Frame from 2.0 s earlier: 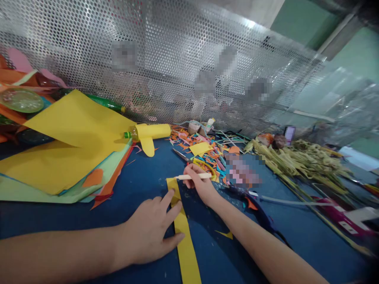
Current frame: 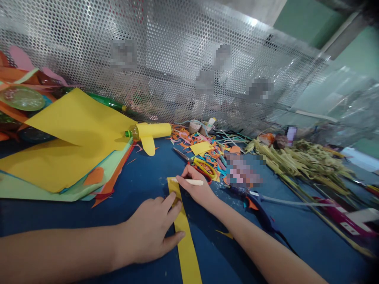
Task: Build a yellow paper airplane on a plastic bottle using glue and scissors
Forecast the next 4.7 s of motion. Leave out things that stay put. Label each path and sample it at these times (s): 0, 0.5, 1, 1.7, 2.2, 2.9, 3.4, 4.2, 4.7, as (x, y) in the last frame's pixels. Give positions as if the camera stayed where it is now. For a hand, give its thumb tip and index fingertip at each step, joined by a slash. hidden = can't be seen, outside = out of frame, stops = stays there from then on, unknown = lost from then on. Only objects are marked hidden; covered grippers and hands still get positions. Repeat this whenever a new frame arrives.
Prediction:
cream-colored pen: (188, 181) (190, 181) (193, 180) (194, 179) (195, 179) (195, 179) (195, 179) (189, 183) (189, 182)
right hand: (178, 177)/(185, 180) (181, 175)/(188, 179) (185, 175)/(191, 179) (186, 176)/(193, 180) (185, 174)/(190, 179) (186, 176)/(192, 180) (185, 174)/(191, 179) (177, 180)/(184, 183) (177, 179)/(184, 182)

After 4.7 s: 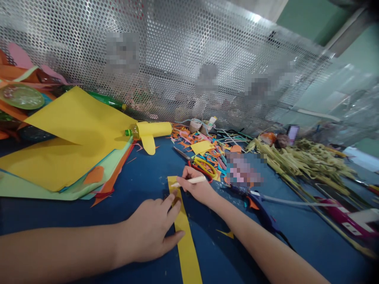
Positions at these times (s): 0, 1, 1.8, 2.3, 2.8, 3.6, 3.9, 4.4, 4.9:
yellow paper strip: (184, 231) (184, 231) (189, 224) (185, 175) (170, 197) (178, 206) (178, 202) stops
cream-colored pen: (189, 181) (195, 179) (197, 175) (207, 177) (202, 175) (205, 172) (195, 184) (191, 184) (191, 183)
left hand: (181, 231)/(182, 204) (180, 231)/(181, 205) (177, 221)/(187, 207) (174, 191)/(168, 189) (183, 191)/(178, 209) (183, 235)/(180, 213) (184, 238)/(181, 210) stops
right hand: (177, 178)/(184, 181) (187, 176)/(193, 180) (189, 166)/(188, 174) (192, 165)/(186, 168) (187, 169)/(189, 167) (198, 164)/(189, 161) (181, 177)/(187, 182) (177, 181)/(186, 185) (177, 179)/(185, 183)

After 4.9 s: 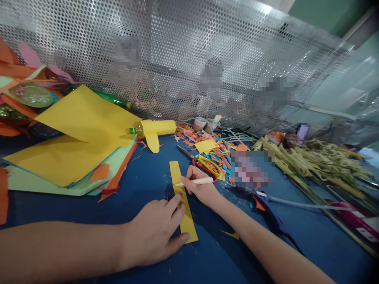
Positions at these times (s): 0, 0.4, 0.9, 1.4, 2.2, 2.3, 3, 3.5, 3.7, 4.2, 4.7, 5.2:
cream-colored pen: (195, 182) (195, 183) (194, 183) (198, 182) (201, 181) (201, 181) (196, 183) (195, 184) (203, 178) (202, 180) (202, 180) (207, 174)
right hand: (181, 178)/(189, 182) (180, 179)/(188, 183) (180, 178)/(188, 181) (186, 176)/(194, 181) (190, 179)/(199, 181) (190, 179)/(198, 182) (182, 178)/(190, 182) (182, 180)/(190, 183) (193, 173)/(200, 179) (193, 175)/(201, 179) (192, 177)/(201, 181) (199, 164)/(203, 174)

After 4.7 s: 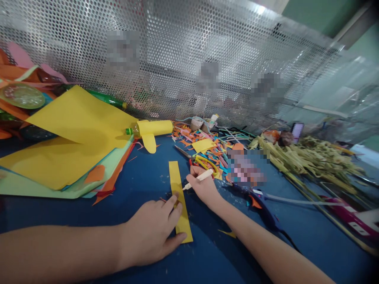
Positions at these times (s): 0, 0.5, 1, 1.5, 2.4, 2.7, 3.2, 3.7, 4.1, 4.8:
yellow paper strip: (180, 200) (180, 200) (180, 200) (180, 200) (180, 200) (180, 200) (180, 200) (168, 203) (163, 189) (169, 145)
cream-colored pen: (198, 180) (204, 174) (205, 162) (189, 176) (172, 183) (172, 184) (196, 155) (215, 154) stops
left hand: (183, 233)/(182, 206) (183, 231)/(182, 207) (165, 179)/(172, 174) (166, 176)/(173, 169) (161, 165)/(170, 161) (159, 160)/(173, 154) (166, 166)/(167, 166) (175, 193)/(171, 174) (171, 182)/(174, 160) (173, 141)/(176, 140)
right hand: (189, 177)/(197, 180) (195, 164)/(199, 174) (202, 158)/(203, 157) (185, 169)/(188, 175) (176, 185)/(176, 181) (175, 186)/(174, 183) (205, 159)/(200, 157) (201, 170)/(204, 168) (199, 160)/(198, 159) unknown

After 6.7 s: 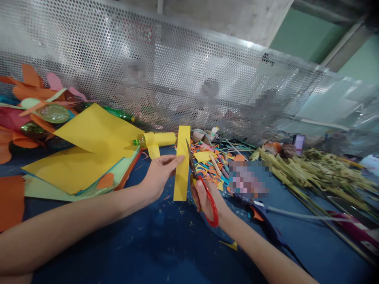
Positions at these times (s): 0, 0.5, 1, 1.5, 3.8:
yellow paper strip: (182, 163) (179, 159) (179, 156) stops
left hand: (184, 158)/(186, 158) (182, 155)/(183, 158) (178, 151)/(181, 155) (180, 156)/(177, 157) (184, 159)/(183, 171)
right hand: (193, 181)/(197, 199) (192, 180)/(199, 196) (192, 178)/(199, 193) (193, 177)/(199, 191) (196, 182)/(193, 198)

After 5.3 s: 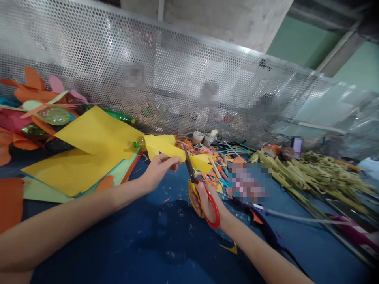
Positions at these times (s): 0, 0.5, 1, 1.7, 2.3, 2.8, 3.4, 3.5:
yellow paper strip: (176, 153) (167, 148) (164, 143) (166, 142) (168, 144) (169, 145) stops
left hand: (180, 158)/(179, 166) (177, 158)/(175, 164) (175, 150)/(174, 157) (175, 150)/(174, 157) (177, 153)/(175, 160) (179, 154)/(177, 161) stops

